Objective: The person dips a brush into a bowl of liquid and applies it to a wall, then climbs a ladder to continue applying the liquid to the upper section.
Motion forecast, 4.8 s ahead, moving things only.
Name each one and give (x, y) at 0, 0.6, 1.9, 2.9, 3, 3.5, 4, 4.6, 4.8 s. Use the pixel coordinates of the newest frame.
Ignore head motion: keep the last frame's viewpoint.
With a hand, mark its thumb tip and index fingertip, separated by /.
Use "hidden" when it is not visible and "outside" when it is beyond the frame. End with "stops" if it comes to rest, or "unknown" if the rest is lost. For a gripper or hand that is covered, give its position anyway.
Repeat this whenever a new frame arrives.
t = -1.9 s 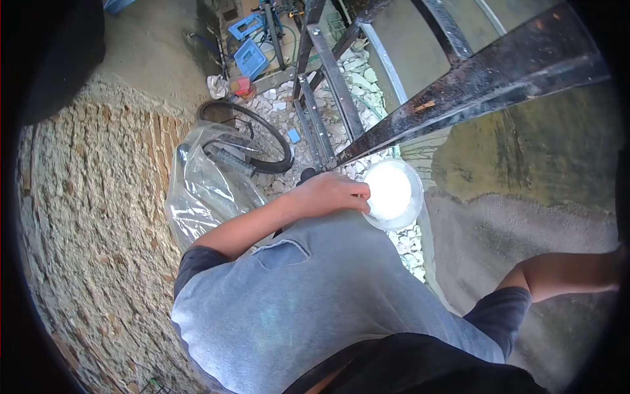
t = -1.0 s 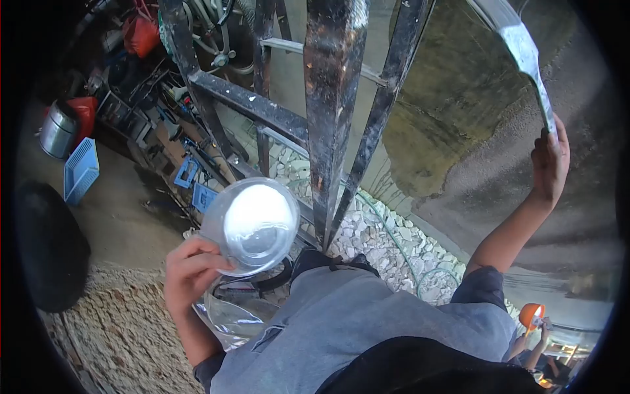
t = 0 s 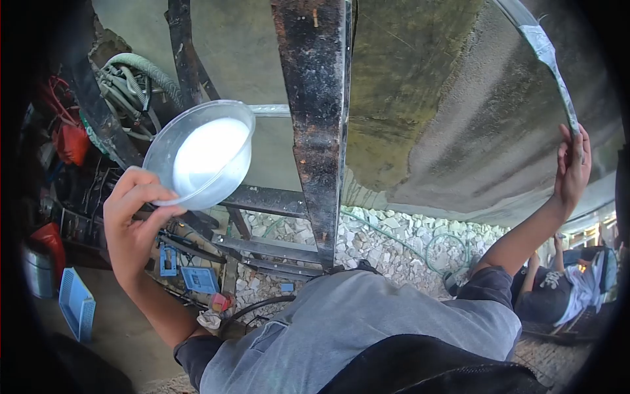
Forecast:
clear plastic bowl: (200, 156) (228, 117) (228, 127) (222, 122) stops
long-handled paintbrush: (542, 49) (415, 31) (277, 85) outside outside (277, 77) (282, 78) (288, 79) outside
left hand: (176, 213)/(165, 198) (205, 156)/(203, 140) (219, 161)/(216, 148) (215, 161)/(211, 147) stops
right hand: (577, 136)/(570, 119) (501, 70)/(483, 63) (367, 53)/(356, 44) outside outside (278, 102)/(286, 88) outside (284, 91)/(294, 80) outside

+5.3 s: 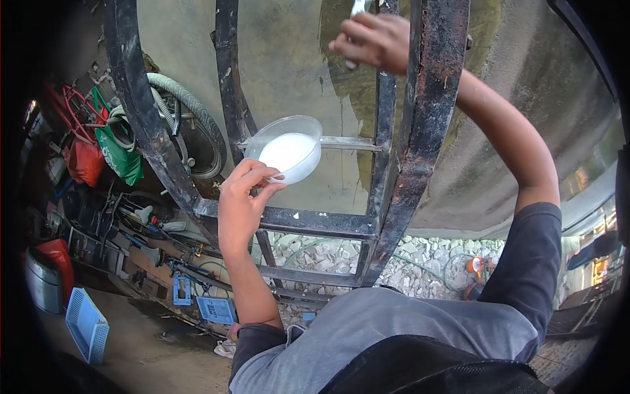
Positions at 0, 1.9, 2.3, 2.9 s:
long-handled paintbrush: (357, 12) (326, 76) (324, 82) (321, 91)
right hand: (347, 46)/(338, 43) (309, 69)/(329, 61) unknown

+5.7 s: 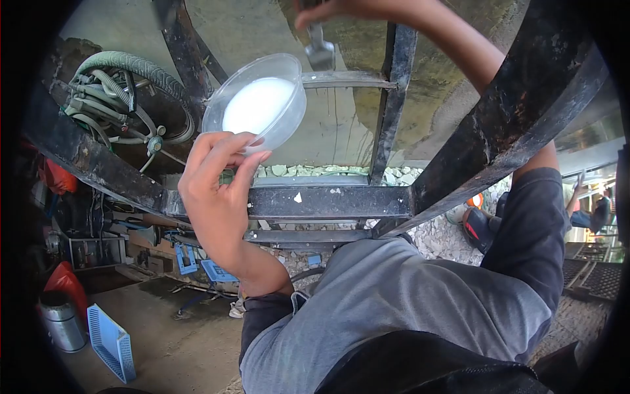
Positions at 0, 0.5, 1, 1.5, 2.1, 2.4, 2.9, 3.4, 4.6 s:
long-handled paintbrush: (317, 41) (332, 57) (328, 47) (317, 25) (305, 41) (345, 40) (346, 61) (476, 51) (370, 96)
right hand: (311, 37)/(316, 17) (323, 35)/(325, 30) unknown

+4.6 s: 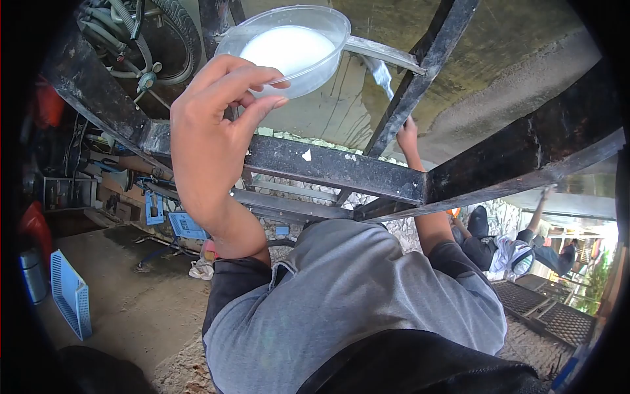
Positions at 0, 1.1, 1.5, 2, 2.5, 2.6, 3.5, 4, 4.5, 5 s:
long-handled paintbrush: (383, 79) (375, 76) (379, 59) (361, 106) (355, 70) (359, 44) (362, 122) (369, 44) (366, 110) (366, 76)
right hand: (397, 117)/(398, 115) (401, 108)/(397, 107) (385, 104)/(384, 101) (372, 117)/(373, 122) (379, 93)/(373, 103) (382, 83)/(374, 91) (366, 138)/(373, 140) (390, 88)/(394, 85) (385, 122)/(389, 122) (389, 109)/(392, 110)

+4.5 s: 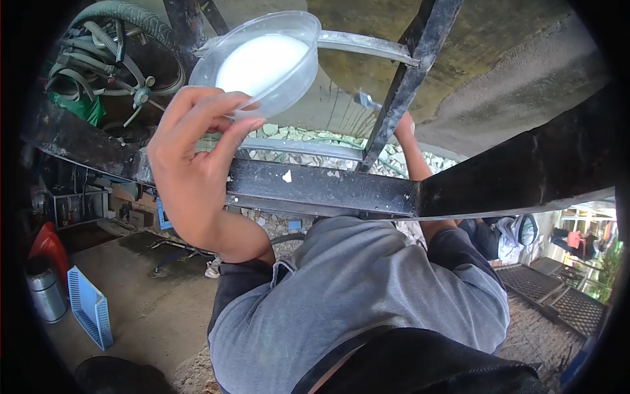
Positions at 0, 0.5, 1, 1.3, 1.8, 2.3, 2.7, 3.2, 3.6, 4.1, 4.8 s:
long-handled paintbrush: (366, 101) (363, 66) (357, 84) (354, 94) (376, 102) (355, 99) (333, 72) (345, 89) (350, 87) (346, 79) (348, 59)
right hand: (387, 112)/(391, 112) (390, 99)/(393, 99) (391, 127)/(392, 131) (367, 111)/(366, 121) (397, 125)/(400, 128) (369, 113)/(370, 115) (357, 94)/(358, 94) (371, 105)/(377, 106) (375, 102)/(383, 102) (370, 92)/(379, 92) (364, 67)/(371, 71)

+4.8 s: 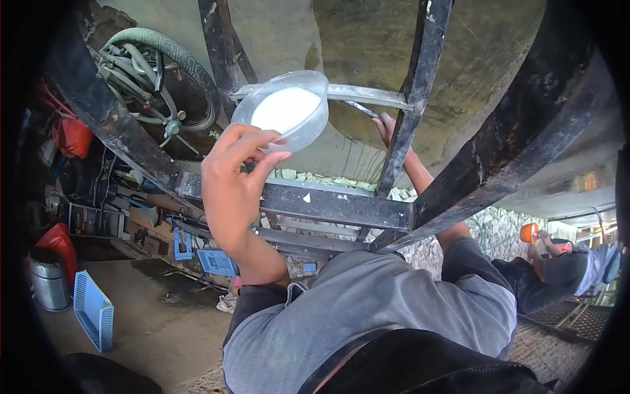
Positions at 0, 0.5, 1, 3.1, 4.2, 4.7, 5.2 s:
clear plastic bowl: (282, 111) (284, 113) (282, 114) (395, 297) (501, 221) (469, 191) (449, 193)
long-handled paintbrush: (358, 107) (354, 64) (350, 98) (446, 233) (510, 220) (525, 176) (485, 201)
left hand: (281, 158)/(272, 133) (284, 157)/(274, 134) (281, 158)/(271, 136) (341, 356)/(369, 356) (482, 248)/(493, 244) (458, 214)/(465, 209) (445, 219)/(450, 213)
right hand: (372, 115)/(379, 117) (373, 117)/(379, 118) (376, 122)/(381, 122) (447, 246)/(443, 251) (527, 227)/(521, 230) (562, 196)/(552, 189) (492, 221)/(491, 211)

